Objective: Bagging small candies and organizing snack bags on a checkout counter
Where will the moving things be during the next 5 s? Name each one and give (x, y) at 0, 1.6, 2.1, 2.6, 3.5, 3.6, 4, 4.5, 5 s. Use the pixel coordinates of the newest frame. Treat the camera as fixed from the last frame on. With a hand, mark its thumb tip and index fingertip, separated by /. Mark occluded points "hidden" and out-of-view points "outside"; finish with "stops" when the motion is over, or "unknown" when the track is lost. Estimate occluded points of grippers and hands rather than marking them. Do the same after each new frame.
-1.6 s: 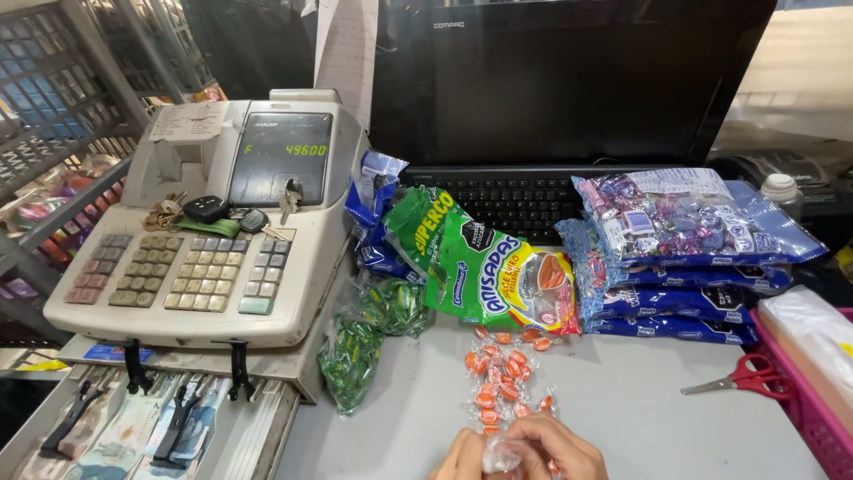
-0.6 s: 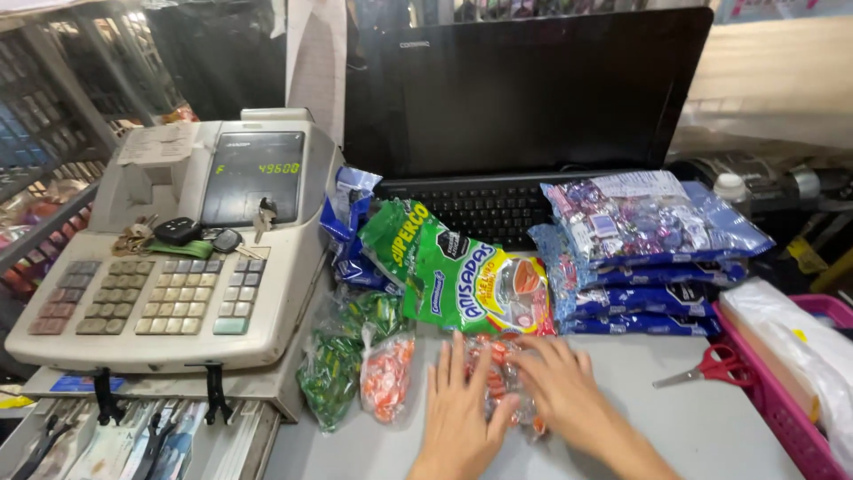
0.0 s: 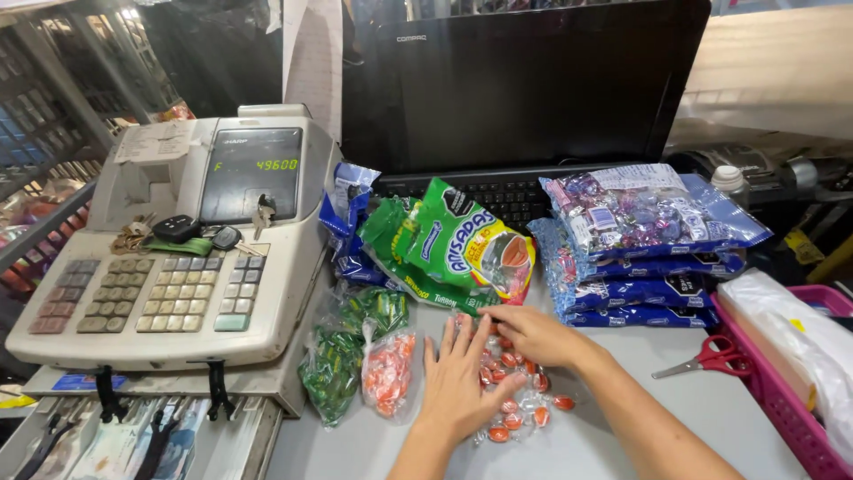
green Anisadas candy bag: (469, 247) (481, 267) stops
small clear plastic bag: hidden outside (725, 469) outside (521, 450) (521, 449) (527, 454) (510, 475) (519, 471)
orange wrapped candy: (564, 403) (564, 403) (564, 403) (564, 403) (564, 403) (564, 403) (564, 403) (564, 403) (575, 433)
left hand: (524, 377)/(486, 316) outside (650, 414)/(674, 396) outside (467, 436)/(451, 410) (463, 432)/(453, 408) (547, 479)/(495, 451) outside outside/(506, 439)
right hand: (501, 328)/(479, 310) outside unknown

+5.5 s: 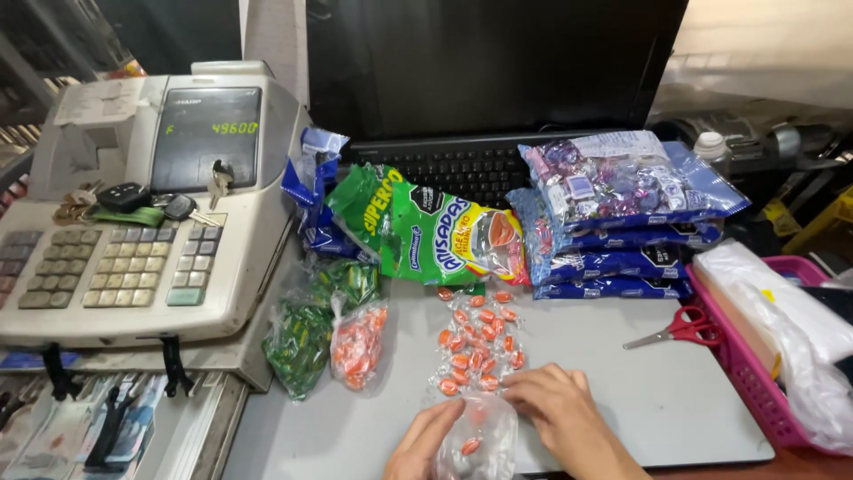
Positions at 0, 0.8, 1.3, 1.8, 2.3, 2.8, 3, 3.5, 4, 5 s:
small clear plastic bag: (477, 437) (485, 433) (500, 434) (490, 422) (497, 424) (485, 416) (487, 411) (493, 410) (486, 415) (486, 411)
left hand: (477, 461)/(467, 401) (482, 449)/(470, 396) (510, 455)/(488, 391) (499, 445)/(474, 383) (520, 457)/(478, 376) (503, 444)/(466, 372) (504, 443)/(468, 365) (517, 433)/(479, 354) (505, 441)/(467, 366) (476, 431)/(470, 365)
right hand: (527, 407)/(506, 401) (510, 365)/(505, 354) (551, 396)/(572, 398) (547, 380)/(538, 376) (517, 365)/(509, 343) (536, 328)/(517, 319) (554, 327)/(540, 328) (493, 408)/(504, 392) (577, 367)/(561, 371) (545, 385)/(564, 393)

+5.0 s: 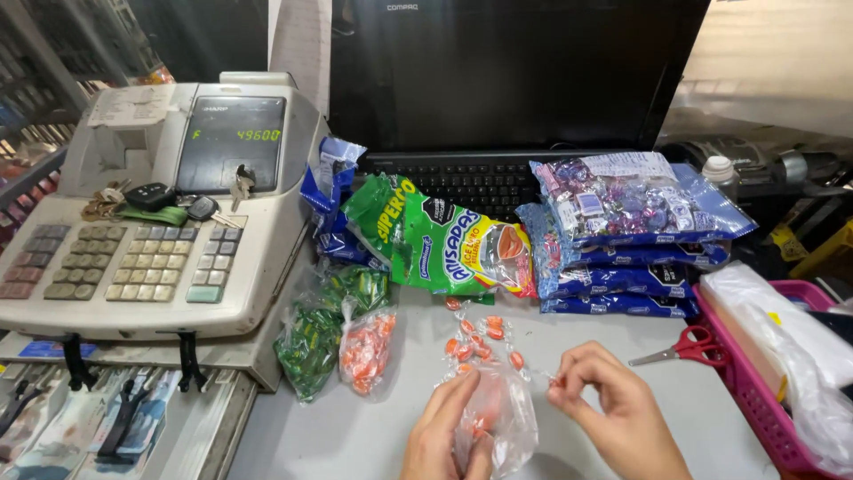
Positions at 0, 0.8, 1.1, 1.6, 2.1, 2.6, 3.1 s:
small clear plastic bag: (490, 419) (460, 412) (441, 414) (435, 409) (451, 408) (486, 409) (438, 410)
left hand: (481, 438)/(476, 372) (432, 430)/(443, 371) (410, 437)/(422, 374) (415, 431)/(417, 367) (451, 436)/(426, 364) (497, 442)/(464, 359) (449, 440)/(415, 367)
right hand: (550, 395)/(569, 403) (506, 396)/(522, 390) (487, 388)/(485, 384) (508, 392)/(497, 377) (506, 377)/(507, 363) (530, 391)/(557, 402) (532, 378)/(532, 370)

